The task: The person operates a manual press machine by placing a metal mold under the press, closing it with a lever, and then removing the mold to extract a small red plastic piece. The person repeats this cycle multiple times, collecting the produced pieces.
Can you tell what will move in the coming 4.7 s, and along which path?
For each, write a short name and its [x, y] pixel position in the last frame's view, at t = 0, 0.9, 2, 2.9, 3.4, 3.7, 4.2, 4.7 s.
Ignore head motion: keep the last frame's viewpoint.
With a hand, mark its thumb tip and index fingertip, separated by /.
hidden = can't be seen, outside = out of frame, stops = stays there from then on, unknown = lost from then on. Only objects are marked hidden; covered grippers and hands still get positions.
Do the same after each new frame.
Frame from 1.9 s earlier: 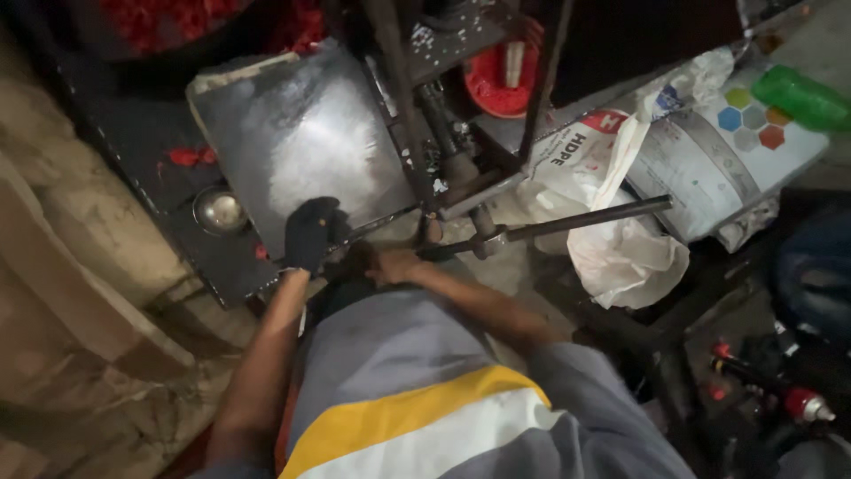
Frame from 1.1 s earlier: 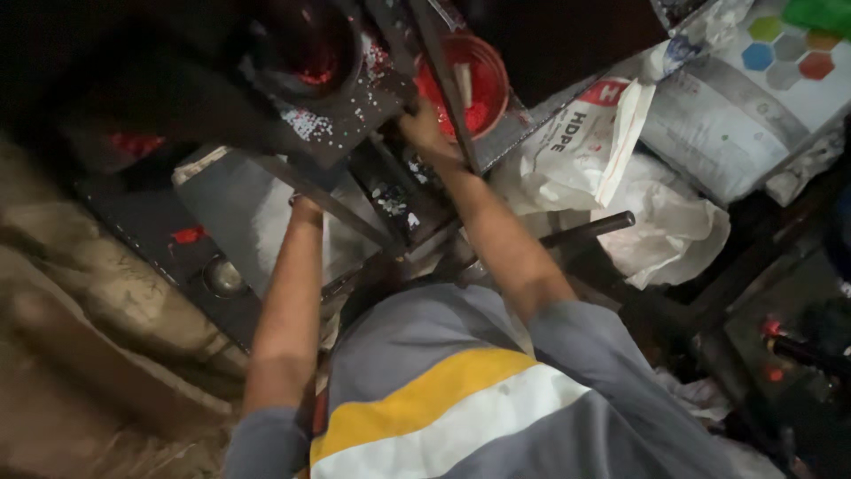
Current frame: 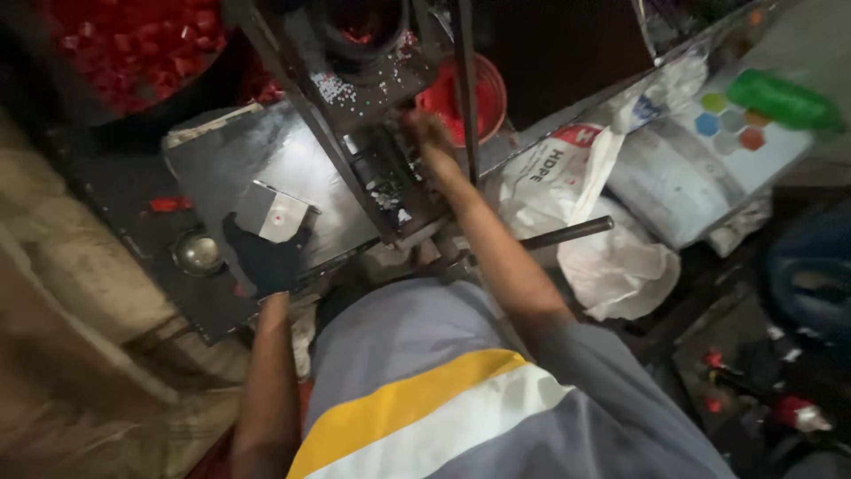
metal mold half with guide pins: [259, 209] [246, 209] [264, 230] [253, 223] [233, 213] stops
metal mold half with cavity: [283, 218] [273, 222] [287, 237] [282, 231] [329, 232] [303, 229] [293, 239] [299, 242]
small red plastic piece: hidden hidden hidden hidden [320, 234] [295, 230] [301, 233] [291, 248]
left hand: [307, 228]/[235, 209] [230, 223]/[240, 219] [274, 245]/[227, 221] [240, 181]/[227, 190] [210, 224]/[200, 215] [310, 270]/[272, 248] [310, 257]/[265, 239] [286, 286]/[277, 270]
right hand: [418, 109]/[414, 102] [266, 252]/[257, 183] [290, 252]/[294, 196] [275, 249]/[282, 192] [324, 256]/[334, 204] [317, 245]/[328, 209] [312, 241]/[316, 228] [269, 205]/[272, 200]

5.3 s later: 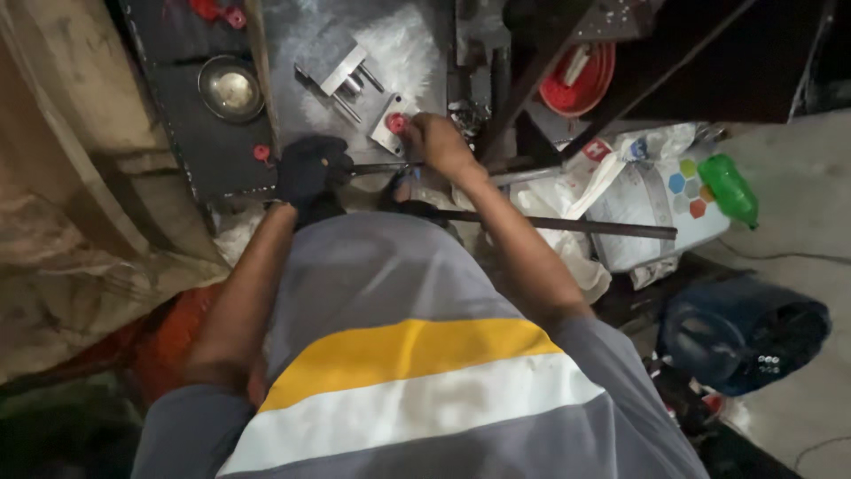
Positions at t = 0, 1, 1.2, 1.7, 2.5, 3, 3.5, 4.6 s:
metal mold half with guide pins: [339, 67] [357, 53] [356, 56] [378, 54] [434, 74] outside outside [710, 84]
metal mold half with cavity: [395, 126] [406, 117] [395, 106] [401, 85] [449, 108] [515, 17] outside [721, 101]
left hand: [342, 167]/[344, 157] [347, 44]/[338, 17] [343, 42]/[336, 13] [403, 104]/[369, 13] [416, 131]/[384, 51] [497, 44]/outside [515, 34]/outside [412, 207]/[414, 192]
right hand: [400, 126]/[407, 129] [388, 146]/[425, 91] [373, 134]/[410, 67] [437, 150]/[442, 135] [548, 131]/[553, 120] [542, 123]/[546, 117] [535, 118]/[539, 113] [472, 186]/[455, 180]

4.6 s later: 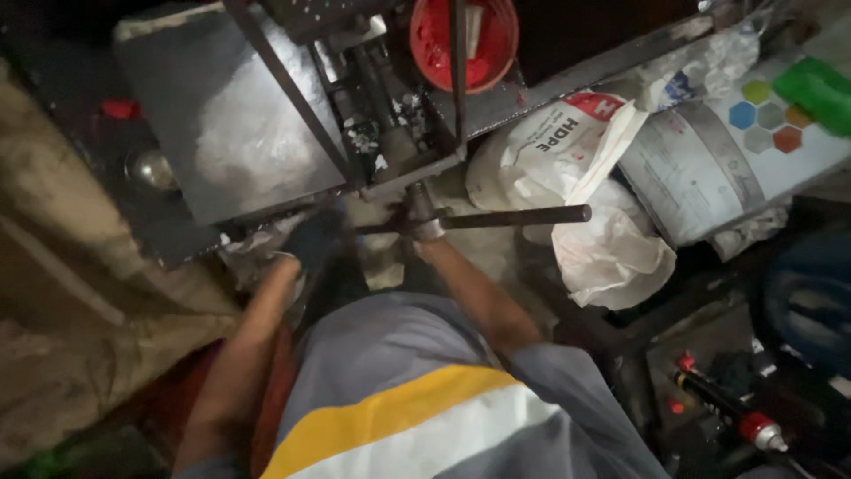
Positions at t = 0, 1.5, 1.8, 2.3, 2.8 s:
clamp screw T-handle: [425, 225] [433, 245] stops
left hand: [345, 240]/[346, 223] [312, 128]/[323, 133] [332, 132]/[346, 137] [341, 141]/[352, 138] [338, 136]/[353, 140]
right hand: [405, 197]/[392, 195] outside outside unknown

